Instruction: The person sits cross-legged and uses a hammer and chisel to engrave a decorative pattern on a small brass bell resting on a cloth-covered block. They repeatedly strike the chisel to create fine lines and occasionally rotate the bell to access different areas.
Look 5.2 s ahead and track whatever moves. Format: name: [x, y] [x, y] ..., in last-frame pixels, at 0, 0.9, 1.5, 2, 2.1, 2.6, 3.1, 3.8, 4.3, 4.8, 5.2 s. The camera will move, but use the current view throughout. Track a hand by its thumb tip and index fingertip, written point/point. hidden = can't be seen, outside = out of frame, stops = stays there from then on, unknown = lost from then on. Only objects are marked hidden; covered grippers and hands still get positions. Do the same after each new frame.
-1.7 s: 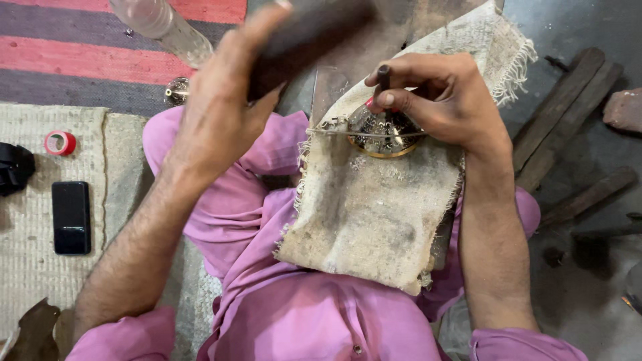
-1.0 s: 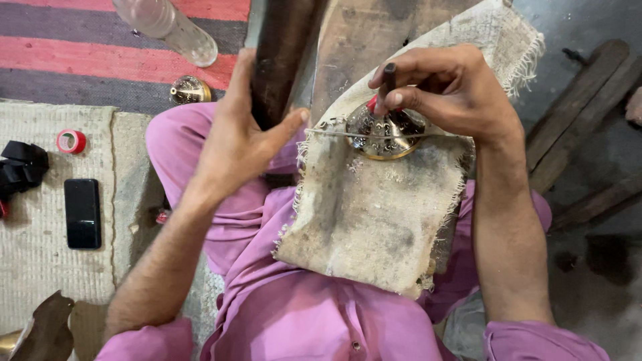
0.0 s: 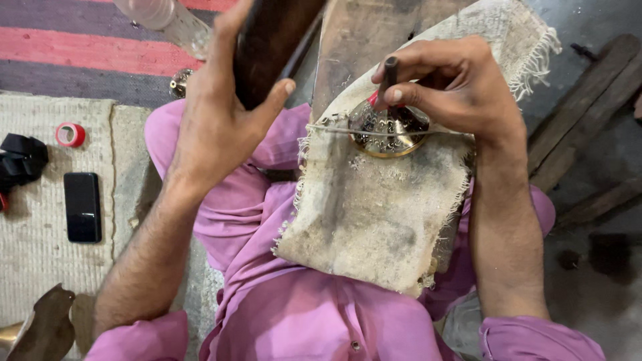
dark wooden mallet stick: [265, 58] [297, 60] [293, 44] [285, 48] [278, 40] [263, 91] [249, 190] [249, 190] [253, 181] [264, 101] [250, 88]
small steel chisel: [389, 88] [389, 86] [391, 83] [389, 85] [390, 84] [433, 63] [480, 67] [442, 74] [376, 88] [374, 93] [381, 85]
left hand: [284, 89]/[257, 13] [280, 90]/[292, 19] [276, 79]/[293, 4] [258, 59]/[291, 3] [277, 64]/outside [266, 123]/[261, 57] [386, 158]/[355, 66] [380, 164]/[402, 66] [264, 201]/[264, 170] [276, 114]/[267, 50] [258, 112]/[254, 49]
right hand: [389, 96]/[383, 75] [393, 97]/[386, 75] [394, 96]/[388, 78] [395, 97]/[383, 77] [397, 97]/[390, 80] [428, 65]/[422, 50] [482, 62]/[481, 49] [435, 71]/[441, 40] [369, 95]/[368, 73] [374, 97]/[367, 73] [374, 85]/[372, 60]

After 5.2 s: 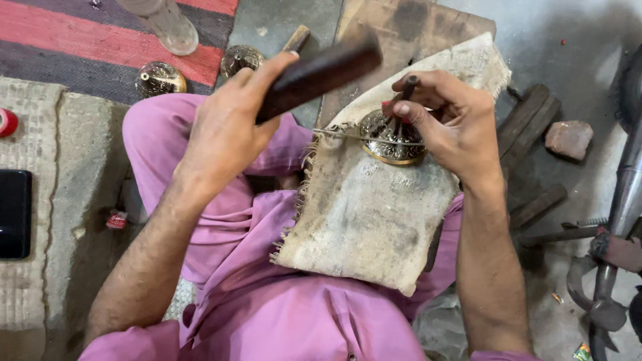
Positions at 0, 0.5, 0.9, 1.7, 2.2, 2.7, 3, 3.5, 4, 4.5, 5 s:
dark wooden mallet stick: [286, 90] [301, 86] [306, 79] [314, 72] [307, 68] [282, 90] [277, 108] [304, 104] [303, 90] [313, 95] [318, 87]
small steel chisel: [403, 102] [396, 108] [397, 106] [402, 104] [402, 104] [446, 93] [415, 103] [405, 109] stops
left hand: [276, 115]/[289, 54] [290, 104]/[306, 38] [294, 95]/[318, 30] [296, 84]/[328, 25] [286, 83]/[324, 25] [306, 128]/[284, 71] [329, 145]/[297, 88] [325, 140]/[301, 88] [287, 111]/[319, 52] [309, 123]/[313, 57] [305, 109]/[328, 43]
right hand: [397, 102]/[397, 80] [400, 104]/[397, 85] [398, 102]/[398, 82] [399, 104]/[398, 83] [398, 107]/[397, 85] [439, 95]/[437, 77] [414, 108]/[411, 90] [402, 116]/[397, 95] [400, 119]/[396, 104] [395, 114]/[395, 94] [396, 112]/[395, 94]

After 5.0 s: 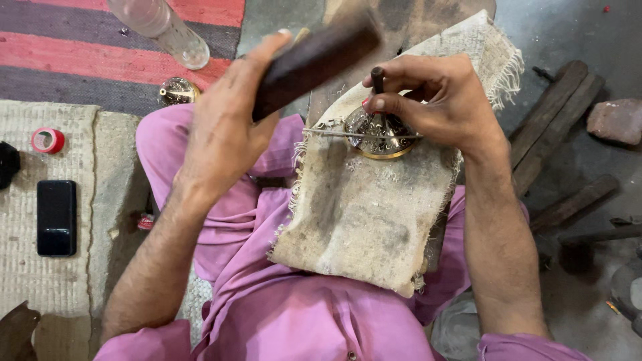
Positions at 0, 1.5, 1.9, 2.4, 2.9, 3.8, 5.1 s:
dark wooden mallet stick: [281, 82] [283, 61] [283, 58] [257, 167] [257, 183] [257, 183] [248, 192]
small steel chisel: [380, 96] [385, 94] [385, 94] [492, 77] [512, 103] [492, 120] [373, 113]
engraved conical brass bell: [381, 132] [381, 132] [381, 132] [381, 132] [390, 126] [380, 128] [364, 132]
left hand: [279, 106]/[282, 36] [279, 96]/[288, 23] [285, 81]/[287, 14] [267, 189]/[274, 143] [414, 156]/[379, 86] [347, 139]/[349, 81] [258, 214]/[261, 176]
right hand: [376, 101]/[373, 82] [382, 102]/[376, 82] [383, 102]/[375, 81] [500, 68]/[494, 58] [525, 69]/[533, 61] [492, 82]/[504, 73] [373, 129]/[374, 106]

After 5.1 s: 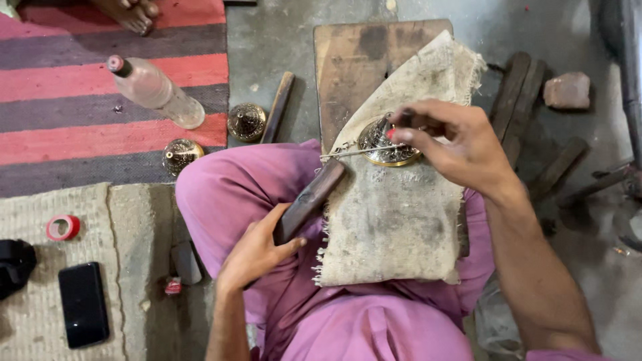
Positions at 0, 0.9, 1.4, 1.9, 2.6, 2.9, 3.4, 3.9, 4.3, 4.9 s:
dark wooden mallet stick: [291, 223] [296, 135] [299, 132] [290, 124] [296, 106] [308, 111] [300, 106] [301, 112] [294, 107] [298, 143]
small steel chisel: [397, 124] [380, 117] [374, 123] [376, 116] [379, 114] [380, 112] [380, 112] [380, 113] [379, 115] [393, 112]
left hand: [306, 241]/[299, 205] [307, 152]/[291, 102] [300, 155]/[296, 98] [306, 144]/[286, 110] [308, 124]/[297, 71] [296, 129]/[305, 79] [302, 125]/[301, 74] [297, 129]/[304, 79] [302, 121]/[295, 72] [341, 162]/[314, 131]
right hand: [401, 138]/[397, 119] [376, 125]/[372, 104] [373, 131]/[369, 112] [374, 123]/[370, 99] [375, 120]/[373, 100] [377, 117]/[373, 100] [379, 115]/[372, 98] [379, 119]/[374, 104] [380, 124]/[373, 107] [392, 124]/[384, 105]

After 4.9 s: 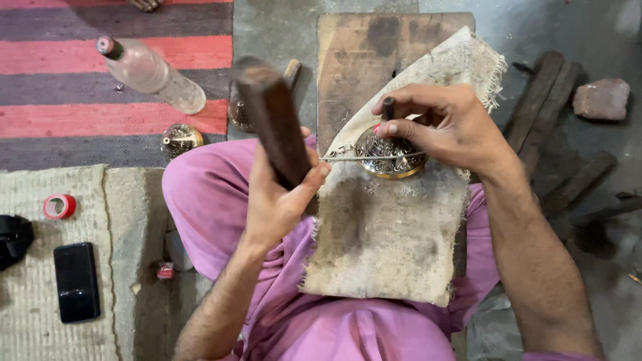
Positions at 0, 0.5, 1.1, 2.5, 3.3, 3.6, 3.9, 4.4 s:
dark wooden mallet stick: [283, 145] [305, 129] [287, 123] [297, 103] [290, 95] [304, 108] [263, 140] [299, 127]
left hand: [327, 170]/[301, 134] [290, 154]/[299, 98] [300, 153]/[280, 95] [302, 121]/[295, 62] [293, 118]/[288, 58] [285, 126]/[302, 72] [317, 163]/[283, 107] [312, 155]/[289, 109]

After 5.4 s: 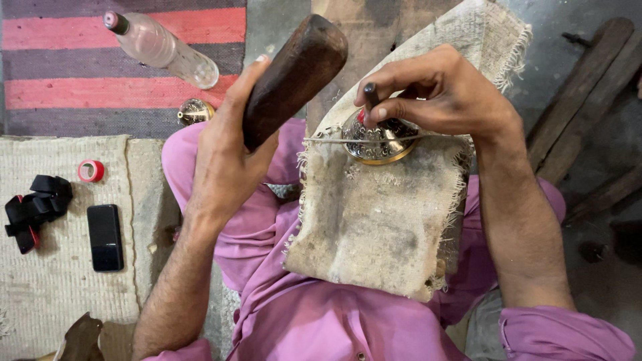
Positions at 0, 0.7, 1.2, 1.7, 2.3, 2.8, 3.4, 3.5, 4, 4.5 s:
dark wooden mallet stick: [273, 102] [279, 110] [265, 101] [281, 102] [283, 96] [279, 86] [276, 87] [257, 67] [263, 186] [265, 202]
small steel chisel: [374, 107] [372, 110] [372, 102] [373, 107] [374, 103] [376, 99] [377, 100] [375, 99] [444, 63] [510, 73]
left hand: [273, 133]/[255, 64] [264, 134]/[269, 73] [271, 130]/[247, 75] [259, 123]/[269, 63] [261, 119]/[276, 58] [259, 110]/[266, 46] [259, 100]/[270, 47] [261, 104]/[276, 43] [272, 206]/[282, 154] [414, 162]/[364, 86]
right hand: [376, 119]/[362, 100] [374, 119]/[361, 102] [369, 113]/[359, 90] [369, 114]/[366, 96] [372, 111]/[364, 90] [374, 110]/[364, 90] [375, 109]/[364, 90] [376, 111]/[363, 91] [446, 63]/[438, 51] [527, 69]/[519, 69]

